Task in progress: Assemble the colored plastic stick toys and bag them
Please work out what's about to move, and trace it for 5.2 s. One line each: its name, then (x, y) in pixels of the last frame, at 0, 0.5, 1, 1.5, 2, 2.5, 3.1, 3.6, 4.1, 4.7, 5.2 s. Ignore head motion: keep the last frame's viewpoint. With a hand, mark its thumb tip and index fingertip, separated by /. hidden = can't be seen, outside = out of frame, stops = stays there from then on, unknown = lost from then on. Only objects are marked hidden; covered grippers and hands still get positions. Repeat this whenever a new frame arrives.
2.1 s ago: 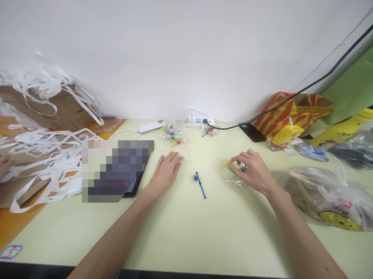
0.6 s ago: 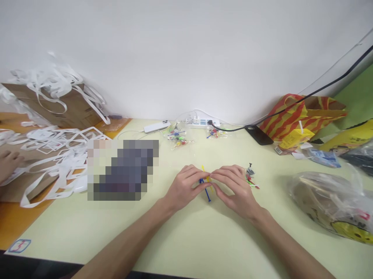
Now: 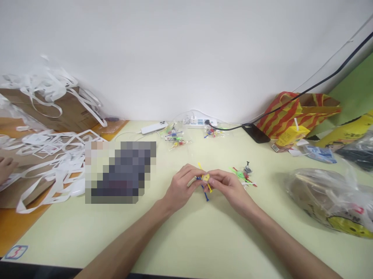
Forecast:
yellow plastic stick: (205, 177) (208, 177) (208, 179) (209, 181) (222, 174) (210, 174) (209, 181) (210, 181) (208, 181) (210, 182) (211, 185)
yellow toy hub cap: hidden hidden hidden (205, 178) (187, 161) (207, 177) (207, 178) stops
left hand: (204, 180)/(207, 176) (209, 187)/(211, 174) (206, 183)/(208, 179) (203, 181)/(207, 179) (190, 166)/(189, 160) (210, 184)/(210, 178) (208, 184)/(209, 177) (208, 186)/(211, 176) (207, 185)/(210, 179) (207, 188)/(213, 183) (208, 185)/(211, 180)
right hand: (209, 181)/(203, 178) (209, 184)/(208, 180) (208, 186)/(209, 181) (209, 185)/(216, 184) (221, 173)/(223, 170) (216, 179)/(214, 180) (215, 187)/(217, 192) (213, 186)/(210, 184) (212, 183)/(210, 187) (212, 184)/(212, 190) (211, 182)/(210, 187)

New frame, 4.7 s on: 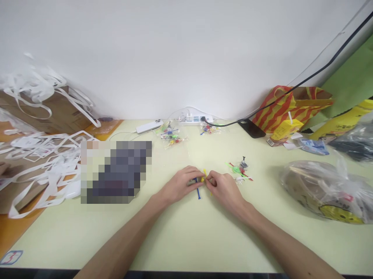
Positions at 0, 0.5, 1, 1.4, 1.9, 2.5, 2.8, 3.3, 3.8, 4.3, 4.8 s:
white plastic stick: (237, 178) (237, 178) (237, 178) (236, 179) (232, 179) (225, 161) (220, 161) (215, 165) (215, 165) (214, 167) (201, 176)
white toy hub cap: hidden hidden (239, 181) (239, 180) (236, 181) (227, 164) (221, 164) (217, 167) (216, 167) (215, 170) (200, 176)
left hand: (204, 184)/(209, 179) (204, 182)/(208, 177) (201, 185)/(201, 170) (199, 184)/(200, 171) (198, 184)/(200, 171) (200, 181)/(202, 174) (201, 181)/(203, 175) (201, 184)/(203, 178) (203, 185)/(207, 178) (203, 181)/(205, 167) (202, 179)/(205, 174)
right hand: (208, 180)/(209, 186) (208, 179)/(207, 183) (232, 163)/(233, 165) (238, 180)/(241, 180) (235, 183)/(237, 182) (226, 165)/(228, 165) (220, 164)/(223, 165) (215, 166)/(219, 167) (214, 167)/(219, 168) (212, 170)/(217, 170) (202, 183)/(203, 180)

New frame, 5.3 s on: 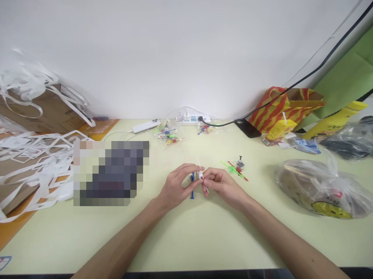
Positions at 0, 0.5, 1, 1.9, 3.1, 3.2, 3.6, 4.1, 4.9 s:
white plastic stick: (202, 175) (202, 176) (204, 177) (219, 166) (215, 187) stops
green plastic stick: (232, 170) (232, 170) (232, 170) (232, 170) (232, 170) (232, 170) (231, 167) (226, 180) (220, 173)
white toy hub cap: (200, 175) (200, 177) (202, 179) (208, 173) (213, 178) (212, 178) (213, 179) hidden hidden
green toy hub cap: (231, 170) (231, 170) (231, 170) (231, 170) (231, 170) (231, 170) (227, 173) (222, 175) (216, 176)
left hand: (200, 181)/(204, 172) (201, 181)/(203, 178) (203, 183)/(206, 179) (209, 177)/(209, 173) (213, 181)/(214, 177) (213, 182)/(214, 178) (214, 184)/(215, 178) (217, 183)/(224, 169) (216, 181)/(215, 175)
right hand: (204, 182)/(203, 183) (203, 184)/(203, 187) (207, 186)/(208, 187) (218, 171)/(221, 167) (234, 154)/(240, 159) (234, 156)/(239, 160) (230, 171)/(234, 172) (223, 170)/(225, 174) (216, 177)/(211, 175)

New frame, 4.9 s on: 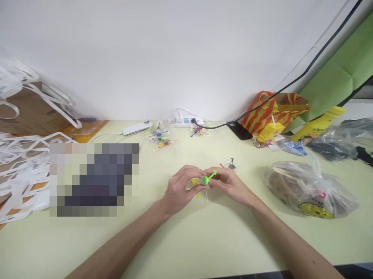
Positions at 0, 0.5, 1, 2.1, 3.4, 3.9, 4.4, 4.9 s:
green plastic stick: (210, 177) (207, 178) (209, 182) (240, 183) (225, 183) (224, 184) (223, 181) (220, 182)
green toy hub cap: (206, 181) (205, 177) (206, 180) (187, 168) (213, 184) (216, 180) (216, 185) (216, 185)
left hand: (206, 186)/(205, 180) (204, 181)/(206, 175) (205, 184)/(207, 179) (188, 170)/(191, 167) (214, 188)/(216, 183) (220, 186)/(219, 182) (206, 187)/(210, 173) (203, 189)/(203, 184)
right hand: (206, 182)/(202, 180) (206, 183)/(208, 188) (212, 189)/(213, 193) (238, 186)/(241, 193) (228, 189)/(232, 191) (223, 187)/(228, 191) (224, 185)/(233, 186) (234, 163)/(237, 168)

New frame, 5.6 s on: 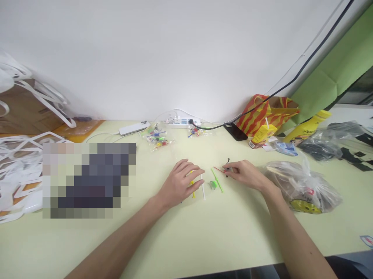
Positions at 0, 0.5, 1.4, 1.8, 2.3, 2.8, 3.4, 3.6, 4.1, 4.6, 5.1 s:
red plastic stick: (223, 172) (224, 175) (208, 172) (205, 176) (204, 175) (205, 180) (208, 180) (205, 179) (206, 177) (208, 180) (207, 182)
red toy hub cap: (226, 172) (225, 173) (210, 174) (207, 180) (203, 176) (204, 181) (204, 180) (204, 180) (205, 180) (205, 182) (205, 184)
left hand: (202, 181)/(205, 175) (199, 178)/(206, 173) (209, 188)/(213, 177) (206, 185)/(210, 179) (201, 180)/(203, 178) (199, 180)/(205, 181) (201, 180)/(206, 182) (199, 179)/(205, 180) (203, 183)/(206, 179) (207, 185)/(207, 179) (207, 185)/(205, 187)
right hand: (227, 173)/(223, 171) (224, 176)/(224, 173) (209, 177)/(210, 173) (201, 191)/(204, 178) (203, 180)/(203, 181) (205, 180)/(203, 181) (208, 181)/(210, 185) (204, 186)/(209, 190) (203, 187)/(206, 191) (207, 189)/(211, 192) (207, 189)/(212, 194)

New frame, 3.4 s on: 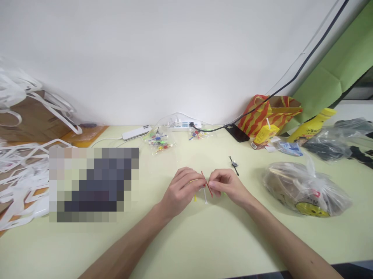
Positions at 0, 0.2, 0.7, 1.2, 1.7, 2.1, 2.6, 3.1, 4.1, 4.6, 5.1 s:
red plastic stick: (207, 184) (205, 182) (206, 181) (207, 183) (205, 186) (209, 191) (212, 196) (217, 197) (241, 170) (243, 179) (248, 184)
red toy hub cap: (205, 184) (205, 184) (205, 183) (205, 185) (205, 187) (208, 191) (213, 197) (215, 197) (216, 182) (225, 176) (225, 179)
left hand: (201, 183)/(207, 185) (199, 183)/(206, 183) (203, 186)/(206, 183) (207, 188)/(207, 183) (208, 189)/(205, 191) (207, 192)/(208, 195) (215, 199)/(213, 201) (216, 199)/(213, 199) (215, 185)/(221, 183) (226, 180)/(226, 180) (229, 182)/(227, 179)
right hand: (208, 184)/(211, 188) (204, 189)/(210, 194) (204, 191)/(207, 194) (207, 193)/(212, 195) (208, 193)/(213, 197) (211, 200)/(213, 201) (219, 205)/(218, 205) (220, 205)/(218, 205) (233, 173)/(237, 178) (238, 184)/(242, 190) (234, 179)/(243, 186)

